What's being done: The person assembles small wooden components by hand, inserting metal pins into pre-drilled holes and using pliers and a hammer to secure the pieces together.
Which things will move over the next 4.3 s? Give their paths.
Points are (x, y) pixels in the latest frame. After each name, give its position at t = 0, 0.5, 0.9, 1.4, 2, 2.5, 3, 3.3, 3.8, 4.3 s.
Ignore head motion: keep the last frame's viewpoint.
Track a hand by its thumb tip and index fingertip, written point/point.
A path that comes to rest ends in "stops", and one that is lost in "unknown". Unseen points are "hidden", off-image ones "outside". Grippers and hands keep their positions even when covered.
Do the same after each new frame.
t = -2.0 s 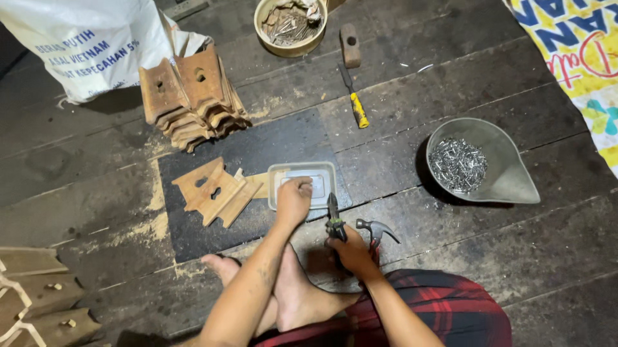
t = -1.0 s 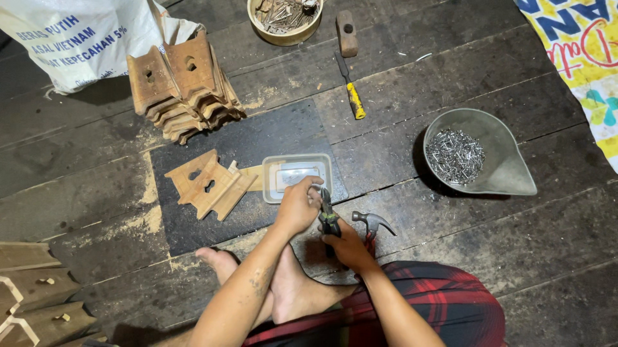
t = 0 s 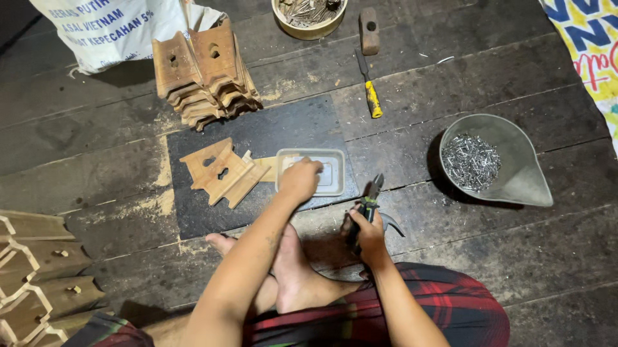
black and green pliers: (367, 204) (431, 253) (471, 278) (372, 216) (344, 211) (347, 211) (350, 212) (350, 211) (359, 210) (372, 208)
left hand: (315, 179)/(321, 173) (405, 210)/(409, 213) (444, 223)/(450, 228) (342, 177)/(345, 174) (336, 188)/(336, 185) (342, 196)/(341, 193) (345, 195)/(343, 194) (344, 193)/(341, 191) (311, 172)/(314, 166) (307, 180)/(316, 175)
right hand: (349, 210)/(352, 210) (413, 247)/(419, 250) (445, 274)/(454, 271) (359, 236)/(363, 219) (332, 239)/(334, 224) (330, 233)/(333, 227) (332, 223)/(333, 228) (336, 220)/(340, 225) (343, 221)/(344, 222) (355, 215)/(360, 212)

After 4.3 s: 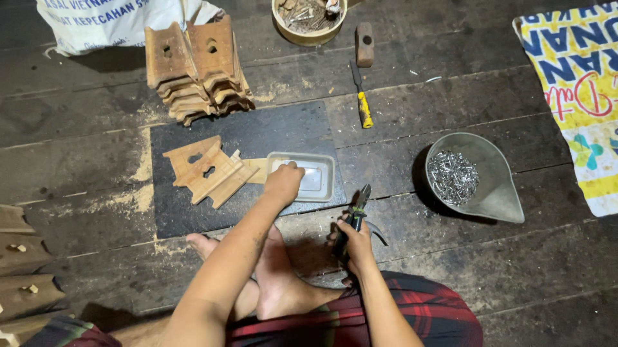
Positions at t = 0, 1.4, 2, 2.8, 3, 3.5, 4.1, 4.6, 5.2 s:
clear rectangular plastic container: (301, 176) (306, 182) (306, 182) (296, 197) (291, 188) (294, 187) (288, 184) stops
pale notched wooden panel: (256, 171) (256, 171) (256, 171) (256, 171) (256, 162) (260, 158) stops
left hand: (292, 183)/(301, 178) (321, 189)/(323, 180) (316, 215)/(313, 199) (293, 224)/(298, 222) (288, 213)/(291, 210) (294, 215)/(296, 211) (289, 212)/(292, 203) (304, 200)/(300, 191) (307, 175)/(306, 176)

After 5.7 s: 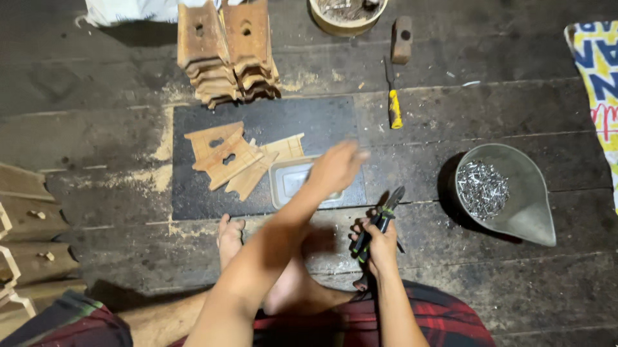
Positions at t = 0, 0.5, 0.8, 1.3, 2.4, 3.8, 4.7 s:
black and green pliers: (381, 216) (379, 217) (377, 218) (378, 220) (379, 218) (385, 175) (390, 180)
clear rectangular plastic container: (305, 181) (308, 181) (312, 181) (311, 181) (302, 179) (273, 188) (269, 193)
left hand: (365, 155)/(359, 153) (317, 163)/(318, 165) (314, 161)/(313, 165) (318, 163)/(315, 163) (317, 207)/(316, 167) (253, 213)/(260, 218) (246, 165)/(236, 148)
right hand: (363, 222)/(370, 213) (361, 225)/(368, 216) (360, 226)/(367, 217) (360, 227)/(366, 217) (360, 225)/(367, 216) (380, 196)/(394, 175) (302, 202)/(314, 177)

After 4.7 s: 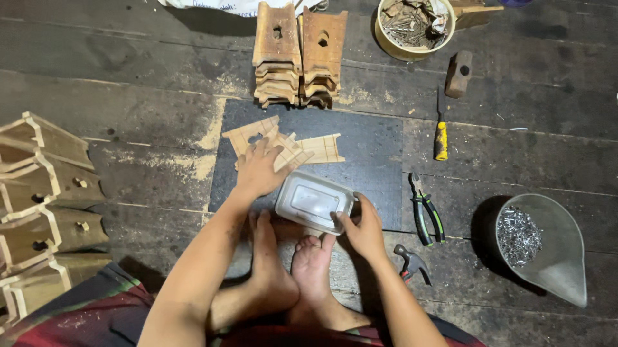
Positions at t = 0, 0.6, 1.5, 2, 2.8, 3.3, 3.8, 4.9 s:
clear rectangular plastic container: (315, 202) (332, 196) (370, 171) stops
wooden panel with keyhole cutout: (275, 150) (272, 154) (270, 186) (235, 167) (265, 165) (293, 165) (311, 191) (309, 189)
plain notched wooden panel: (295, 160) (295, 160) (295, 160) (265, 165) (280, 211) (308, 205) (316, 214) (306, 217)
pale notched wooden panel: (321, 149) (321, 149) (320, 148) (302, 175) (297, 175) stops
left hand: (291, 168)/(282, 149) (276, 179)/(272, 150) (275, 207)/(238, 161) (241, 189)/(222, 181) (266, 193)/(252, 179) (282, 197)/(277, 173) (292, 220)/(297, 199) (278, 217)/(285, 185)
right hand: (341, 215)/(355, 193) (366, 198)/(373, 186) (308, 173)/(306, 147) (292, 168)/(287, 148) (302, 212)/(304, 205) (316, 213)/(326, 208) (315, 219)/(319, 207) (327, 218)/(334, 214)

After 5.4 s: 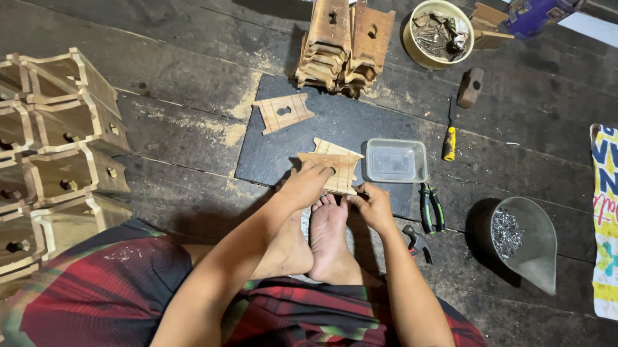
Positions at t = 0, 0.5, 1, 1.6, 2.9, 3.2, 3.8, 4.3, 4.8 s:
small metal nail: hidden hidden hidden hidden (389, 181) (377, 187) (365, 187) (359, 188) (353, 185)
right hand: (348, 198)/(356, 194) (351, 200)/(357, 196) (350, 200)/(358, 194) (383, 176)/(383, 169) (384, 183)/(397, 171) (372, 191)/(380, 185) (361, 193)/(372, 182) (358, 192)/(363, 184) (352, 186)/(359, 184)

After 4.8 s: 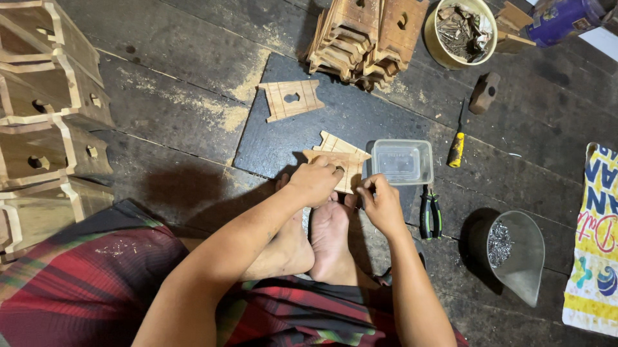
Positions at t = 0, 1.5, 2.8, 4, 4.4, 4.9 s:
small metal nail: (361, 188) hidden hidden (389, 209) (366, 211) hidden
right hand: (360, 188)/(368, 188) (358, 190)/(367, 186) (357, 191)/(365, 188) (386, 208)/(415, 200) (370, 214)/(384, 215) (349, 221)/(364, 224)

